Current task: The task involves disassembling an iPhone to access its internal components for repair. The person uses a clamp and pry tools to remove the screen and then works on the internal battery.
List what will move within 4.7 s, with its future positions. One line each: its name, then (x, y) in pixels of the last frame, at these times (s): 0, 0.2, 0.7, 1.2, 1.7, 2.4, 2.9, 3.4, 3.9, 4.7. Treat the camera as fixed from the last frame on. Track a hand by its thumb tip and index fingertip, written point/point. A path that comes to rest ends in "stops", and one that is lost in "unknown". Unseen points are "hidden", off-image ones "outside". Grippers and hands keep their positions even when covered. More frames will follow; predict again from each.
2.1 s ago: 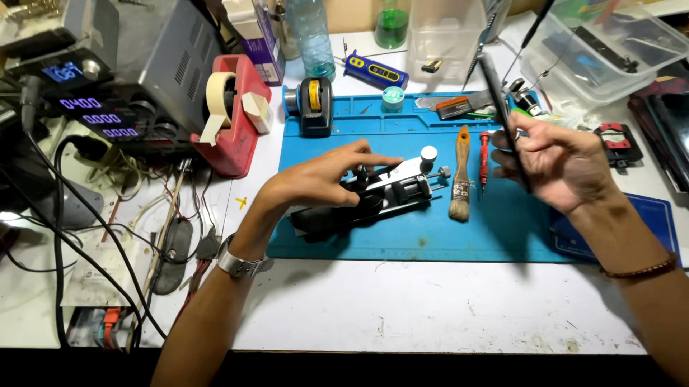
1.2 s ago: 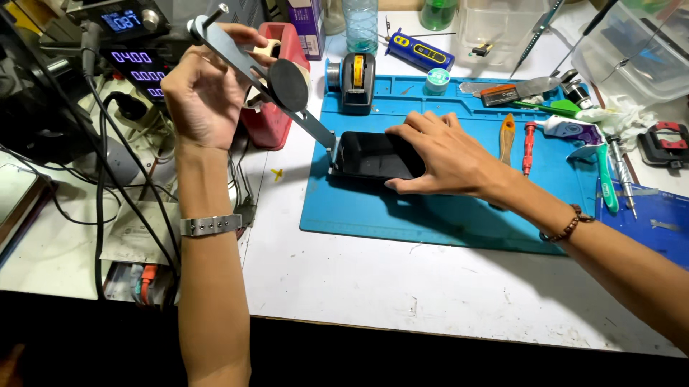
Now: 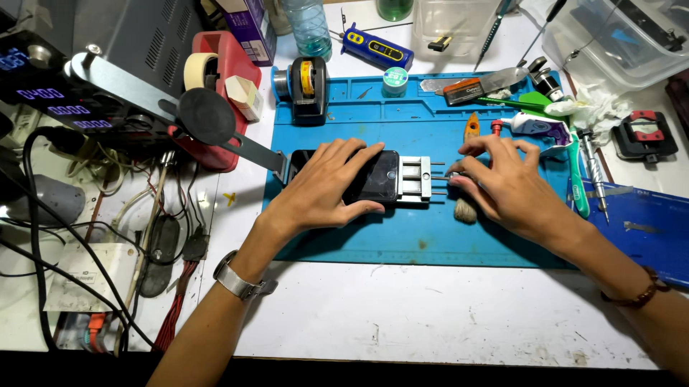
wooden-handled brush: (468, 172) (471, 171) (498, 133) (497, 171) stops
red screwdriver: (496, 129) (496, 129) (517, 148) (508, 131) stops
left hand: (384, 211)/(383, 145) (385, 211)/(384, 147) (380, 209)/(383, 149) (384, 209)/(384, 148) (381, 211)/(382, 149) (364, 209)/(363, 152) (381, 218)/(376, 142) (389, 214)/(380, 146) (389, 213)/(382, 146) (380, 211)/(380, 145)
right hand: (453, 189)/(454, 161) (456, 198)/(460, 154) (458, 190)/(463, 171) (457, 193)/(458, 163) (456, 195)/(459, 164) (461, 196)/(466, 165) (461, 196)/(469, 150) (462, 205)/(473, 161) (466, 192)/(470, 170) (464, 194)/(465, 163)

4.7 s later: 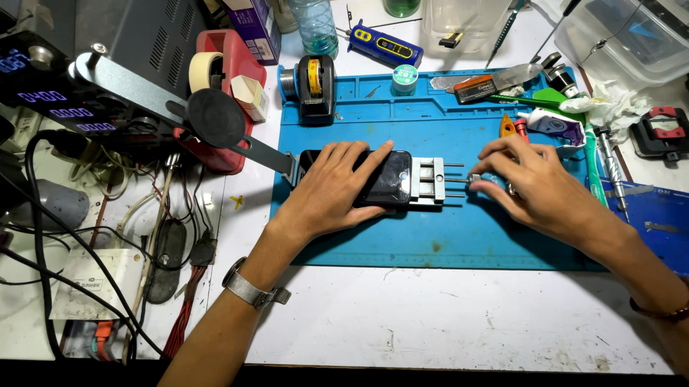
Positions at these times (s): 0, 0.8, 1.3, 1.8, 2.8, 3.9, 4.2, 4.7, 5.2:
right hand: (476, 194)/(476, 162) (480, 194)/(479, 157) (480, 201)/(494, 146) (478, 191)/(472, 168) (478, 190)/(475, 178) (476, 195)/(471, 175) stops

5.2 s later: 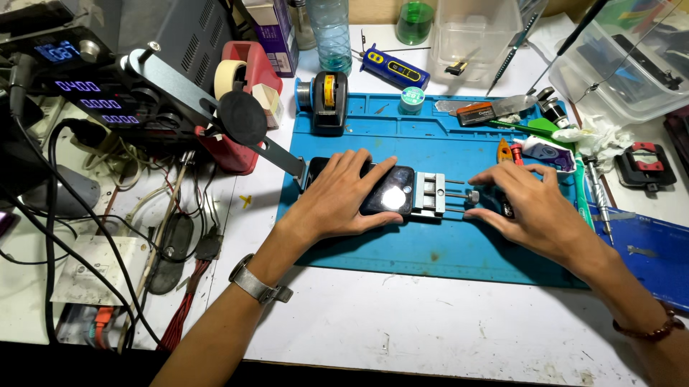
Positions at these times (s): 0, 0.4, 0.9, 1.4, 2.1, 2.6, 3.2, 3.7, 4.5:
black iPhone: (364, 186) (366, 187) (363, 188) (365, 188) (368, 197) (368, 197) (368, 197) (343, 182) (361, 136)
metal phone clamp with suction-cup arm: (386, 191) (387, 192) (385, 192) (384, 193) (388, 197) (380, 186) (375, 187) (373, 177) (389, 166)
left hand: (399, 221)/(394, 159) (399, 222)/(396, 161) (399, 222)/(394, 160) (402, 226)/(402, 152) (291, 117)/(261, 85) (433, 222)/(421, 211) (430, 235)/(438, 250) (415, 181)/(389, 171) (414, 200)/(390, 167)
right hand: (469, 215)/(470, 190) (469, 213)/(470, 191) (468, 217)/(472, 192) (467, 213)/(471, 189) (493, 190)/(488, 155) (456, 218)/(456, 166) (430, 228)/(432, 172) (410, 238)/(430, 202) (426, 256)/(427, 239)

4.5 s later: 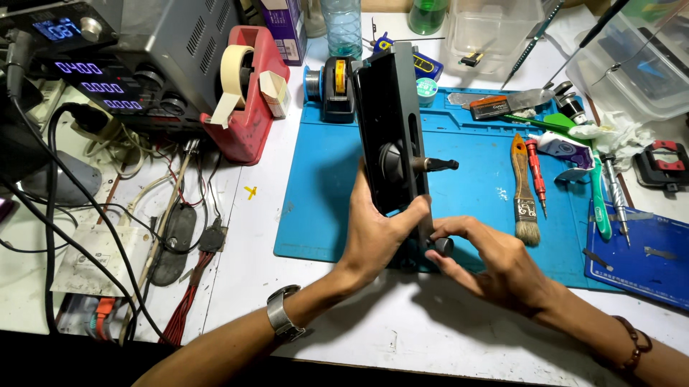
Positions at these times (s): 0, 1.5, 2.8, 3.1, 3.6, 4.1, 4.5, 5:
black iPhone: (381, 129) (415, 158) (364, 188) (365, 190) (371, 190) stops
metal phone clamp with suction-cup arm: (403, 161) (427, 192) (388, 181) (393, 182) (412, 182) (400, 182) stops
left hand: (430, 197)/(405, 162) (443, 212)/(427, 186) (435, 217)/(406, 214) (451, 233)/(432, 253) (397, 215)/(417, 158) (387, 213)/(405, 172) stops
right hand: (439, 255)/(440, 238) (481, 184)/(451, 167) (451, 221)/(434, 164) (461, 213)/(444, 164) (462, 189)/(459, 165) (451, 192)/(457, 172) stops

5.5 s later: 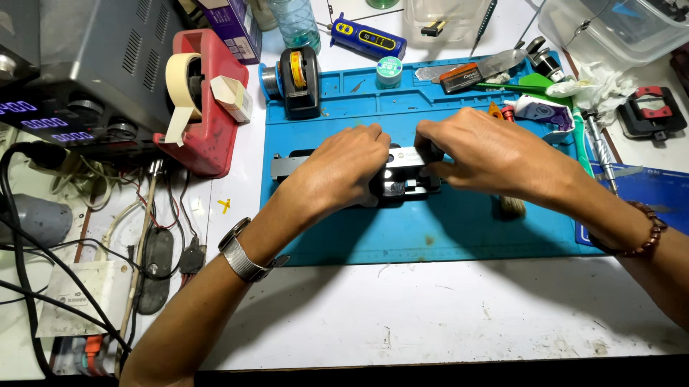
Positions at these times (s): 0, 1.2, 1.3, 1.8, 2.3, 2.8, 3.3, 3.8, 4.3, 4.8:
left hand: (368, 201)/(375, 160) (368, 204)/(375, 159) (368, 204)/(375, 159) (367, 205)/(377, 159) (366, 208)/(375, 159) (366, 206)/(376, 158) (366, 206)/(377, 153) (366, 204)/(378, 155) (377, 199)/(363, 145) (375, 210)/(375, 154)
right hand: (437, 166)/(442, 158) (443, 163)/(445, 155) (440, 165)/(448, 155) (443, 164)/(444, 156) (437, 168)/(443, 158) (438, 163)/(451, 155) (435, 163)/(449, 156) (441, 163)/(451, 155) (442, 182)/(432, 139) (429, 174)/(421, 143)

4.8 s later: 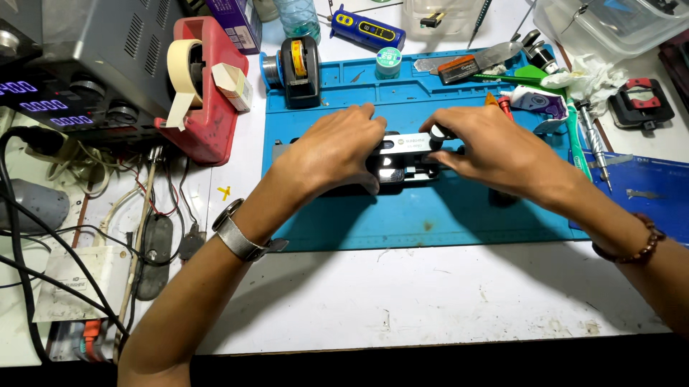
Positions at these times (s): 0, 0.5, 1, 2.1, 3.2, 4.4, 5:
black iPhone: (347, 174) (347, 174) (347, 174) (347, 174) (347, 174) (347, 174) (354, 160)
left hand: (374, 199)/(374, 144) (373, 191)/(374, 142) (370, 191)/(372, 143) (374, 136)/(347, 157) (365, 184)/(369, 132) (190, 144)/(185, 147) (385, 196)/(393, 127)
right hand: (427, 162)/(419, 132) (435, 155)/(433, 136) (427, 159)/(440, 145) (436, 160)/(432, 135) (437, 159)/(433, 133) (466, 163)/(462, 154) (462, 158)/(460, 145)

